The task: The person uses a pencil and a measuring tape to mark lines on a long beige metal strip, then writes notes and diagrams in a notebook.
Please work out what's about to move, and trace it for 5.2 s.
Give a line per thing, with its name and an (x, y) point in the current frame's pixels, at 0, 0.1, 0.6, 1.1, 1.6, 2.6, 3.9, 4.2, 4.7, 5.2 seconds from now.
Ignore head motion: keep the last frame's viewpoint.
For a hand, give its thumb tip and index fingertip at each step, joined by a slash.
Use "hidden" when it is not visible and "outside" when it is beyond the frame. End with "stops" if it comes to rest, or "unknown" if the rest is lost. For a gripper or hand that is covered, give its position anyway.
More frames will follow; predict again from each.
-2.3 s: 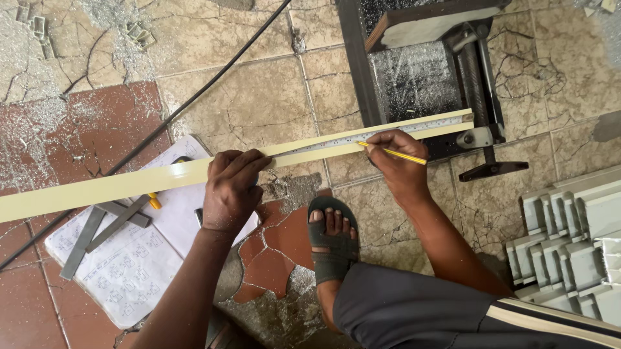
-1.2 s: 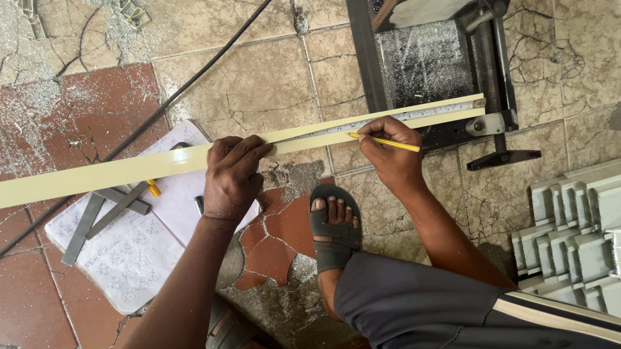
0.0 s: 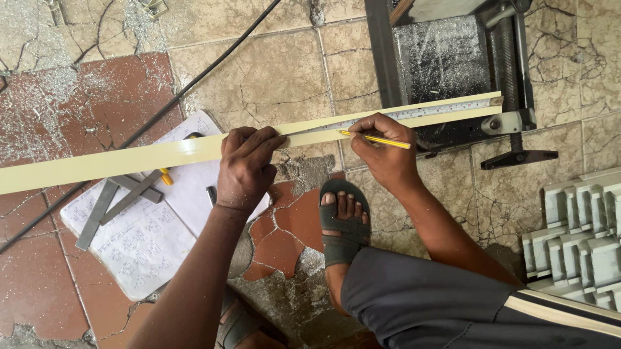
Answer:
yellow pencil: (376, 139) (372, 139) (367, 139) (359, 139) (366, 140) (353, 140) (350, 138) stops
left hand: (266, 162)/(282, 138) (266, 161)/(282, 139) (270, 161)/(283, 138) (270, 158)/(285, 138) (281, 159)/(291, 137) (270, 163)/(280, 136) stops
right hand: (354, 136)/(352, 132) (351, 136)/(350, 133) (345, 137)/(344, 132) (337, 138)/(335, 132) (344, 138)/(344, 135) (333, 136)/(333, 132) (330, 136)/(329, 134) (329, 135)/(328, 133) stops

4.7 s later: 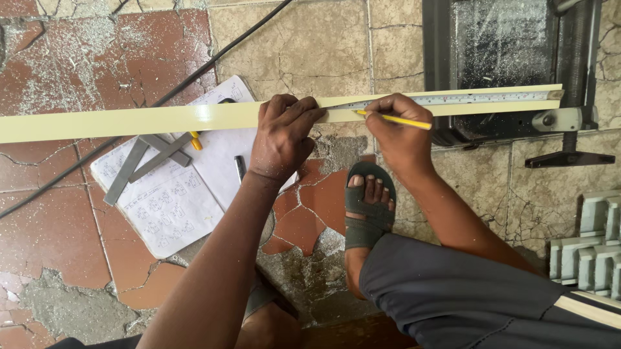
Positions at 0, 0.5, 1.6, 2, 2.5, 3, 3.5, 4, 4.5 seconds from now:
long beige metal strip: (244, 114) (245, 115) (244, 115) (223, 117) stops
yellow pencil: (393, 119) (388, 118) (395, 117) (403, 120) (402, 117) (398, 117) (394, 119) (391, 120) (453, 125)
left hand: (304, 135)/(323, 109) (304, 135)/(322, 110) (305, 134)/(322, 111) (286, 126)/(299, 109) (283, 128)/(297, 108) (282, 129)/(298, 112) stops
right hand: (371, 114)/(367, 111) (366, 114)/(363, 111) (370, 113)/(367, 111) (379, 113)/(376, 110) (378, 112)/(375, 109) (373, 112)/(371, 110) (370, 114)/(368, 111) (369, 115)/(365, 112) (429, 112)/(431, 111)

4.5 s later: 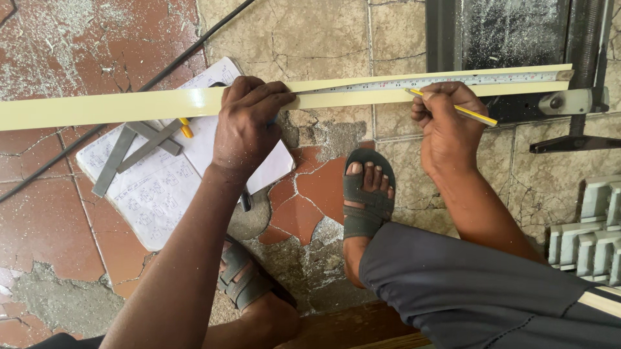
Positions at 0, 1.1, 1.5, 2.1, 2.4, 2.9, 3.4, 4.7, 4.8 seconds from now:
yellow pencil: (453, 107) (462, 105) (459, 106) (462, 106) (463, 107) (462, 107) (462, 106) (402, 108) (402, 108)
right hand: (428, 93)/(430, 92) (438, 93)/(440, 90) (435, 97)/(434, 94) (439, 94)/(440, 91) (439, 95)/(442, 92) (440, 96)/(441, 93) (440, 95)/(441, 91) (383, 106)/(382, 96) (382, 105)/(381, 95)

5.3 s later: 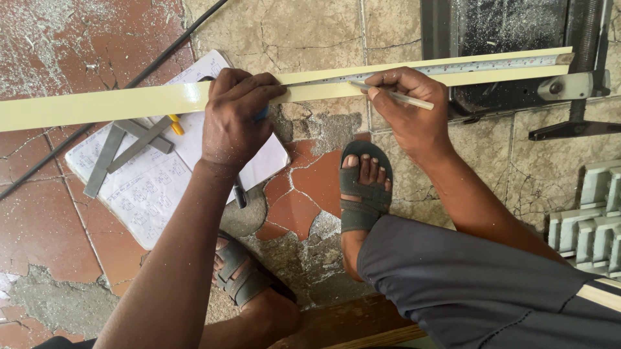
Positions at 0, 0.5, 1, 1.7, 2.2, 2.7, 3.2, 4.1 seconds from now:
long beige metal strip: (202, 96) (201, 97) (203, 96) (200, 92) (167, 91) (168, 89) (187, 89) (197, 91)
measuring tape: (430, 70) (429, 70) (430, 69) (430, 70) (338, 75) (339, 76) (429, 67) (433, 67)
yellow pencil: (392, 95) (389, 96) (389, 96) (389, 93) (383, 89) (384, 89) (383, 89) (401, 84)
right hand: (371, 92)/(369, 83) (370, 93)/(367, 86) (370, 92)/(367, 86) (368, 89)/(367, 84) (364, 86)/(360, 85) (364, 86)/(361, 83) (365, 84)/(362, 78) (384, 77)/(379, 75)

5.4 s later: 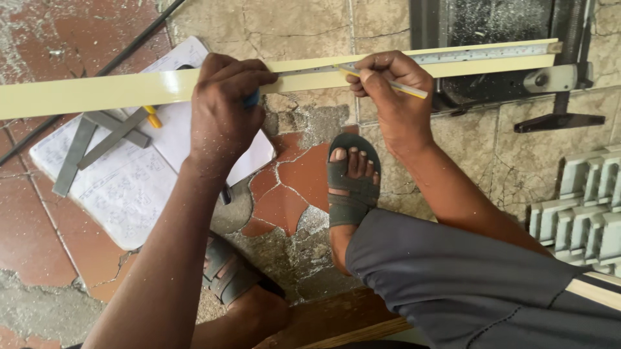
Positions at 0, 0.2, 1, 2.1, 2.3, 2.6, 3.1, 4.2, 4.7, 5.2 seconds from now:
long beige metal strip: (188, 85) (186, 85) (172, 80) (208, 68) stops
measuring tape: (422, 59) (421, 56) (447, 42) (454, 32) (454, 29) (455, 27) (458, 28) (455, 30) (450, 30) (450, 31)
yellow pencil: (384, 82) (398, 78) (388, 54) (422, 77) (421, 79) (420, 80) (423, 79) (432, 64) (408, 73) (403, 74)
left hand: (254, 96)/(272, 79) (254, 96)/(271, 77) (247, 82)/(269, 67) (277, 87)/(295, 58) (279, 85)/(296, 57) (280, 83)/(299, 55) (281, 86)/(300, 58) (274, 84)/(293, 60) stops
right hand: (365, 72)/(359, 69) (387, 70)/(371, 60) (378, 70)/(375, 65) (400, 80)/(403, 76) (401, 80)/(403, 76) (399, 82)/(402, 76) (401, 82)/(404, 75) (416, 56)/(412, 39) (390, 64)/(385, 56) (387, 63)/(382, 57)

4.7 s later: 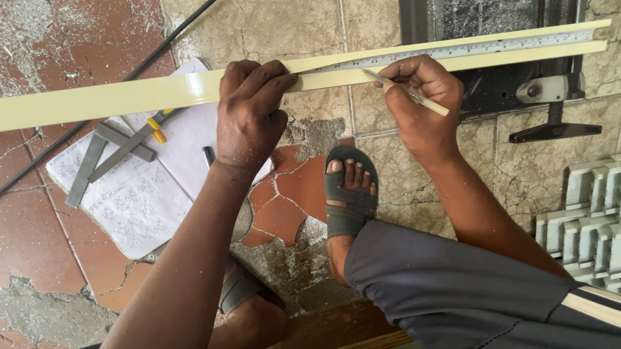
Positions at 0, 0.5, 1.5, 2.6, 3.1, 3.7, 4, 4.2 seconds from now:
long beige metal strip: (209, 85) (208, 87) (211, 86) (223, 85) (229, 83) stops
measuring tape: (448, 51) (448, 52) (449, 50) (457, 47) (464, 49) stops
yellow pencil: (407, 92) (402, 93) (397, 92) stops
left hand: (274, 102)/(292, 76) (274, 103)/(292, 78) (274, 100)/(292, 75) (289, 96)/(306, 72) (301, 94)/(320, 71) stops

